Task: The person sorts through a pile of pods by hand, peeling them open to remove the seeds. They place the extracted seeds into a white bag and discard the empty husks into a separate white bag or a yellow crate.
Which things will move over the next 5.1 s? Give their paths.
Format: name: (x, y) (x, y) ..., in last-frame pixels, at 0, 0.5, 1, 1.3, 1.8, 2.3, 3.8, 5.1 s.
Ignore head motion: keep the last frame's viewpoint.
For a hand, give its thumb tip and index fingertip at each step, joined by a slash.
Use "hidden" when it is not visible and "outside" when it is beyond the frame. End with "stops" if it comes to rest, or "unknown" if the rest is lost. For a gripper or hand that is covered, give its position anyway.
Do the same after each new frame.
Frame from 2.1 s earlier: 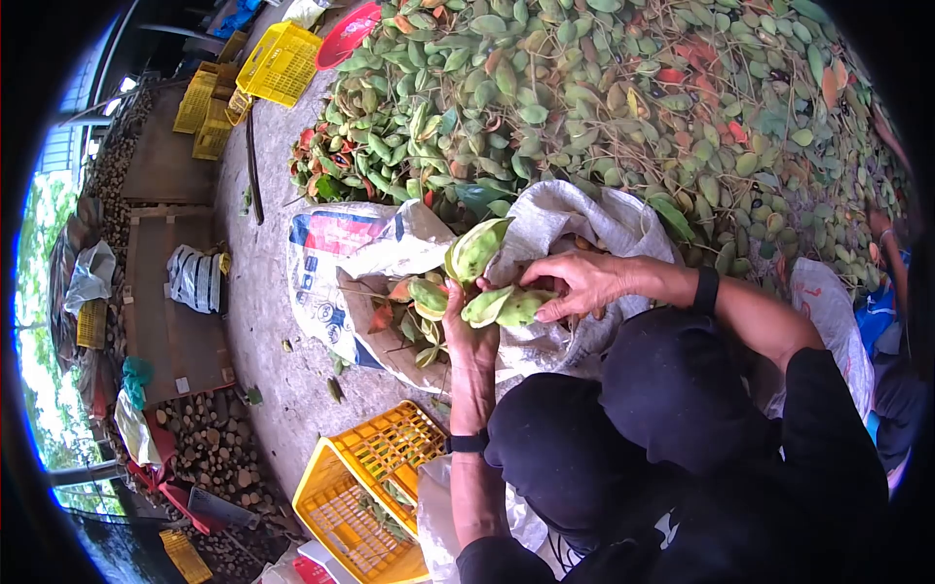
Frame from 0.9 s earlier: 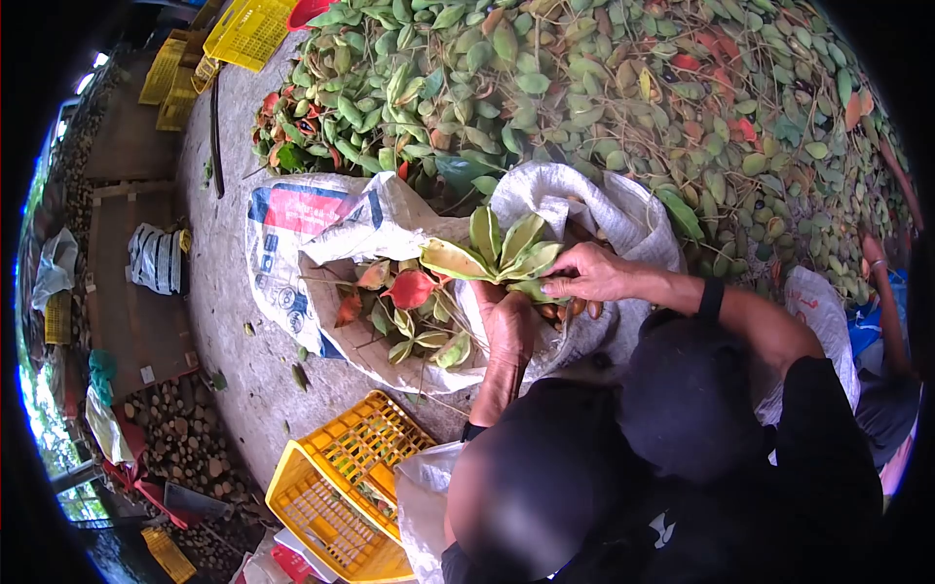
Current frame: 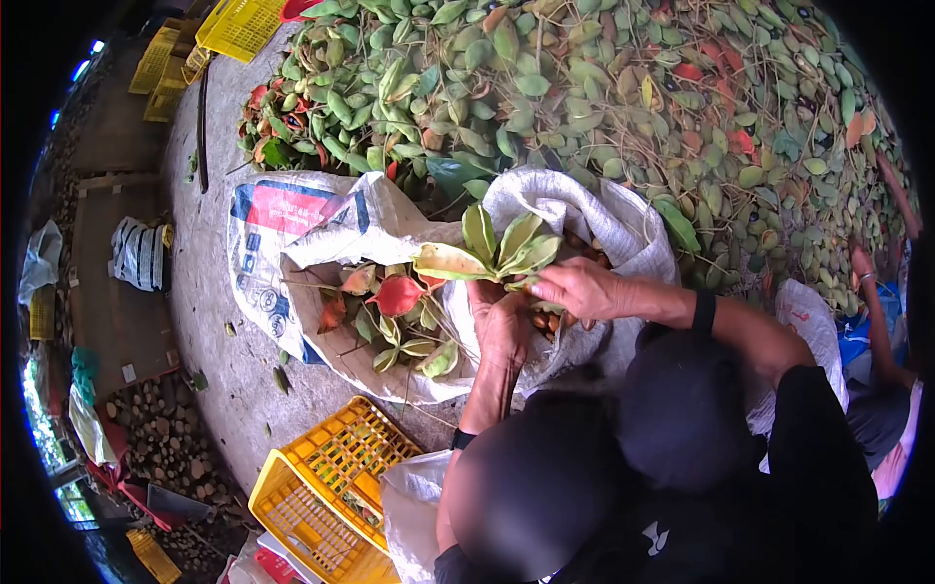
star-shaped cluster of green pods: (489, 254) (487, 262) (488, 259) (459, 271) (484, 254) (496, 260) (489, 275) (363, 409)
left hand: (525, 303)/(490, 255) (527, 306)/(497, 259) (520, 287)/(464, 252) (468, 312)/(416, 270) (508, 288)/(499, 270) (526, 284)/(526, 283) (530, 291)/(520, 280) (426, 403)/(430, 408)
right hand: (539, 293)/(530, 280) (539, 299)/(527, 283) (543, 269)/(526, 257) (557, 281)/(545, 247) (537, 295)/(534, 279) (548, 323)/(536, 289) (550, 313)/(554, 300) (590, 306)/(550, 273)

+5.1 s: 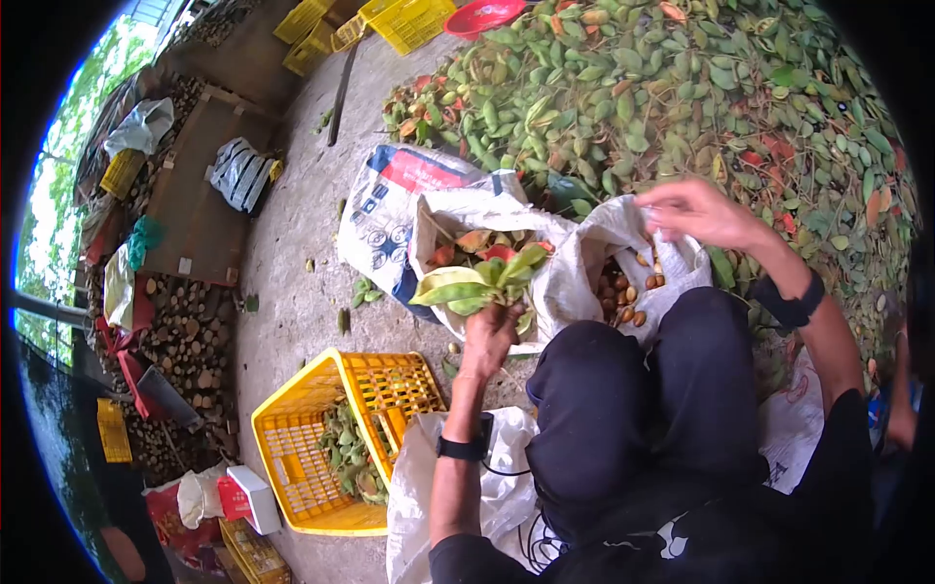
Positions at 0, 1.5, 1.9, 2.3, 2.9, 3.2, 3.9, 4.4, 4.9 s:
star-shaped cluster of green pods: (479, 282) (514, 211) stops
single yellow-green pod: hidden (693, 184) (650, 242) (618, 272) (614, 292) (610, 290) (581, 279) (514, 261) (457, 248)
left hand: (520, 303)/(517, 315) (688, 198)/(671, 160) (669, 231)/(667, 223) (614, 265)/(621, 263) (612, 266)/(616, 272) (613, 282)/(614, 276) (604, 266)/(609, 252) (489, 264)/(480, 226) (513, 246)/(511, 227)
right hand: (652, 221)/(633, 207) (716, 176)/(714, 177) (684, 242)/(682, 249) (623, 281)/(627, 257) (627, 271)/(619, 272) (629, 283)/(622, 269) (643, 271)/(637, 270) (756, 174)/(757, 167) (736, 164)/(736, 152)

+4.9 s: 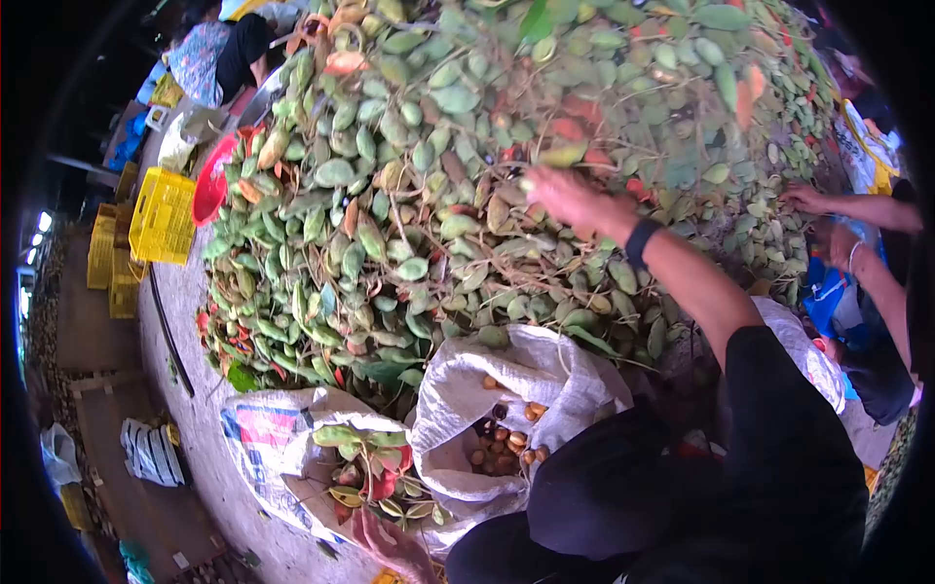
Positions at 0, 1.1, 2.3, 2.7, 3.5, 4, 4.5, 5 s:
pair of orange-red pods: hidden (573, 135) (524, 493) (527, 465) (497, 471) (352, 504) (401, 481) (401, 481)
left hand: (381, 521)/(365, 510) (410, 546)/(401, 530) (507, 503)/(473, 480) (503, 465)/(483, 449) (502, 504)/(496, 490) (372, 526)/(343, 522) (396, 442)/(399, 439) (370, 431)/(364, 424)
right hand: (538, 199)/(529, 182) (587, 152)/(577, 125) (497, 501)/(503, 486) (505, 464)/(519, 459) (529, 473)/(508, 455) (574, 414)/(567, 411) (555, 208)/(566, 213) (549, 212)/(556, 212)

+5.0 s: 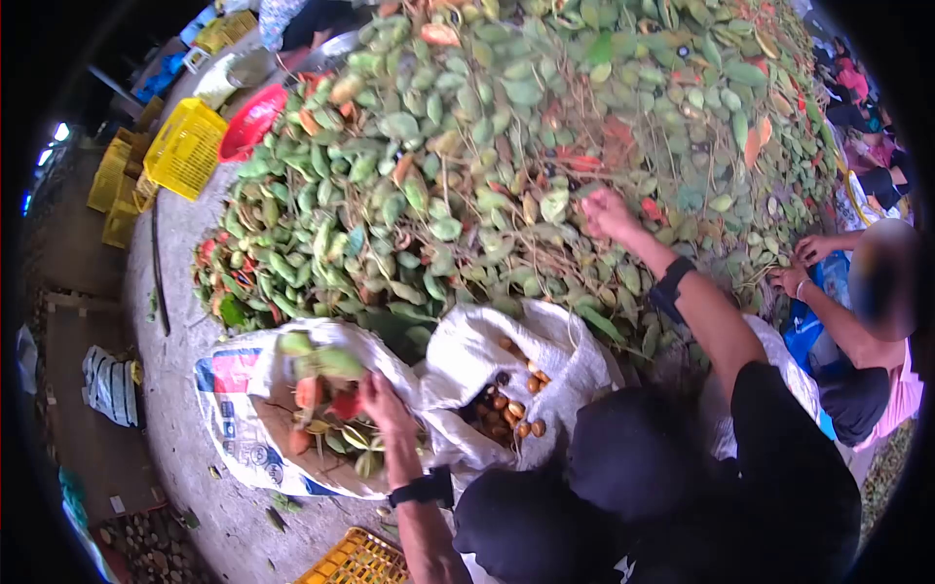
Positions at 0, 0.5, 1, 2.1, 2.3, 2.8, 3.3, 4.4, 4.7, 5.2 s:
green pods on a thin stem: hidden hidden (635, 275) (534, 443) (525, 432) (508, 421) (516, 419) (556, 434) (505, 436) (519, 443)
left hand: (369, 377)/(362, 371) (413, 465)/(402, 454) (446, 454)/(430, 430) (567, 476)/(521, 405) (538, 459)/(498, 399) (517, 440)/(488, 395) (507, 434)/(505, 404) (531, 417)/(508, 383) (529, 440)/(508, 434) (558, 458)/(532, 433)
right hand: (581, 201)/(586, 204) (650, 345)/(656, 317) (635, 276)/(636, 275) (572, 458)/(535, 409) (549, 448)/(527, 415) (515, 432)/(509, 409) (534, 425)/(513, 411) (549, 421)/(566, 430) (577, 303)/(582, 320) (534, 438)/(519, 420)

